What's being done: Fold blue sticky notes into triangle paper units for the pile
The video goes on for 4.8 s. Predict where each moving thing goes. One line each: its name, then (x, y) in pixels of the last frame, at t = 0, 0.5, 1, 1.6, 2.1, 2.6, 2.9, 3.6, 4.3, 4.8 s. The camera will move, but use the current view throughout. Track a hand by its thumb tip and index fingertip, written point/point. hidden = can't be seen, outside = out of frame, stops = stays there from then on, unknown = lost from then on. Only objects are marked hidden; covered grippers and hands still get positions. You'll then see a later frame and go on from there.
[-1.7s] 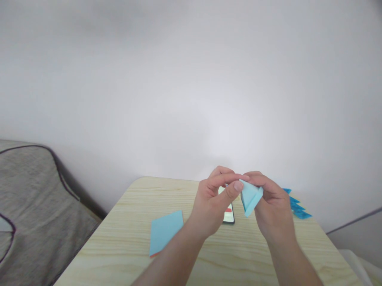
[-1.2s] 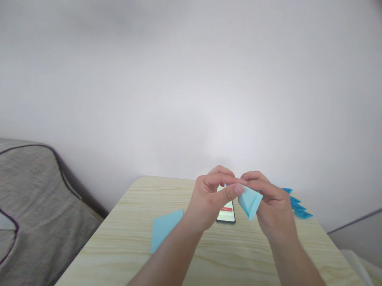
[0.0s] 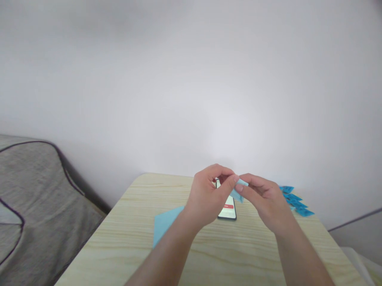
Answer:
folded light blue sticky note: (240, 189) (242, 183) (242, 179) (243, 180) (244, 184) (246, 186) (246, 187) (248, 183) (247, 180) (245, 185)
left hand: (237, 177)/(237, 181) (239, 175)/(239, 183) (239, 180)/(240, 187) (235, 180)/(239, 185) (233, 183)/(238, 186) (239, 184)/(242, 192) (239, 186)/(243, 194) (241, 190)/(242, 190) (239, 184)/(240, 178) (239, 184)/(239, 171)
right hand: (236, 186)/(231, 183) (242, 180)/(238, 184) (245, 178)/(240, 185) (244, 179)/(241, 183) (241, 184)/(240, 177) (245, 188)/(244, 180) (245, 188)/(245, 182) (248, 185)/(251, 182) (251, 179)/(254, 179) (249, 181)/(249, 180)

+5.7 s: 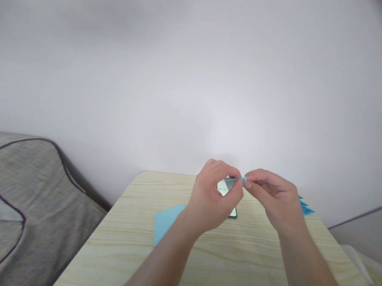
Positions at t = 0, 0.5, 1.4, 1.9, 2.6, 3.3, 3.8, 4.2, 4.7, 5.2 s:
folded light blue sticky note: (238, 181) (244, 180) (240, 179) (248, 180) (249, 181) (246, 181) (244, 179) (242, 178) (242, 176) (245, 172)
left hand: (239, 182)/(242, 185) (241, 182)/(249, 178) (241, 180)/(242, 184) (241, 182)/(251, 178) (239, 185)/(251, 180) (237, 181)/(244, 180) (239, 178)/(237, 176) (239, 176)/(237, 181) (238, 173)/(237, 179) (237, 172)/(235, 179)
right hand: (246, 183)/(247, 184) (252, 185)/(252, 182) (249, 187)/(248, 184) (254, 185)/(257, 181) (254, 186)/(256, 186) (251, 187)/(252, 181) (253, 186)/(253, 184) (250, 183)/(249, 184) (243, 184)/(240, 190) (244, 185)/(241, 192)

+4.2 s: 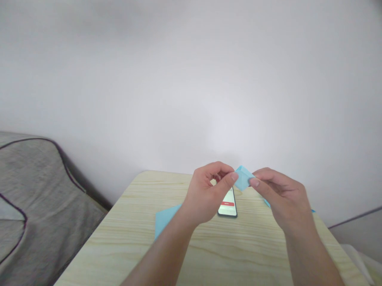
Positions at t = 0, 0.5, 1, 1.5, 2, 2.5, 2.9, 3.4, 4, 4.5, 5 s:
folded light blue sticky note: (243, 177) (243, 175) (246, 171) (245, 176) (248, 173) (245, 172) (245, 175) (246, 177) (252, 214) (232, 279) (229, 282)
left hand: (240, 175)/(238, 180) (239, 171)/(238, 178) (238, 171)/(236, 178) (237, 173)/(235, 180) (239, 172)/(237, 179) (239, 174)/(237, 174) (238, 177)/(240, 171) (241, 183)/(246, 175) (249, 224)/(249, 213) outside/(232, 278) outside
right hand: (251, 182)/(250, 183) (244, 183)/(240, 189) (245, 184)/(242, 191) (255, 176)/(254, 186) (248, 185)/(243, 193) (245, 182)/(244, 178) (257, 175)/(252, 170) (253, 182)/(251, 172) (258, 223)/(258, 210) outside/(234, 275) outside

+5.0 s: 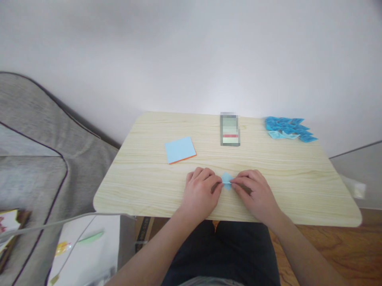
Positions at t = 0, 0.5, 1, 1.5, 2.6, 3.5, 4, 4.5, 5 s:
folded light blue sticky note: (227, 180) (226, 180) (227, 180) (227, 181) (227, 182) (225, 179) (236, 174) (230, 181) (230, 179)
left hand: (221, 184)/(221, 184) (221, 181)/(221, 182) (220, 181)/(220, 182) (221, 179)/(220, 181) (219, 179)/(226, 176) (219, 180)/(226, 173) (230, 178)/(229, 175) (224, 184)/(227, 184) (224, 181)/(225, 182)
right hand: (236, 185)/(232, 183) (233, 181)/(233, 179) (237, 181)/(235, 182) (235, 179)/(236, 181) (232, 179)/(235, 179) (230, 178)/(233, 176) (236, 179)/(236, 177) (236, 188)/(232, 186) (238, 182)/(238, 184)

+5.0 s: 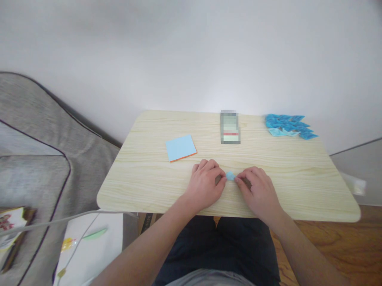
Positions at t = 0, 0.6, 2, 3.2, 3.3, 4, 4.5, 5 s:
folded light blue sticky note: (230, 176) (229, 176) (230, 176) (226, 139) (226, 141) (232, 143) stops
left hand: (225, 178)/(225, 179) (224, 178)/(222, 178) (224, 178)/(231, 174) (226, 135)/(221, 135) (227, 137)/(221, 136) (233, 141)/(231, 136) (230, 140)/(227, 141) (231, 141)/(228, 143)
right hand: (238, 180)/(238, 181) (236, 177)/(239, 180) (239, 179)/(238, 178) (229, 141)/(228, 133) (228, 143)/(229, 135) (231, 142)/(232, 141) stops

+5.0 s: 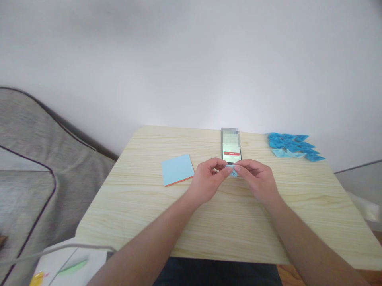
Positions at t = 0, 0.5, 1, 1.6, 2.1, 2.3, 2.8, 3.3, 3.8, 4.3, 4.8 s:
left hand: (234, 168)/(231, 169) (231, 167)/(229, 167) (228, 166)/(227, 164) (228, 172)/(231, 172) (228, 175)/(231, 176) stops
right hand: (236, 167)/(234, 167) (232, 173)/(230, 173) (232, 171)/(233, 175) (235, 173)/(232, 170) (233, 175)/(232, 175) (234, 174)/(232, 175) (235, 175)/(234, 177) (235, 176)/(232, 174) stops

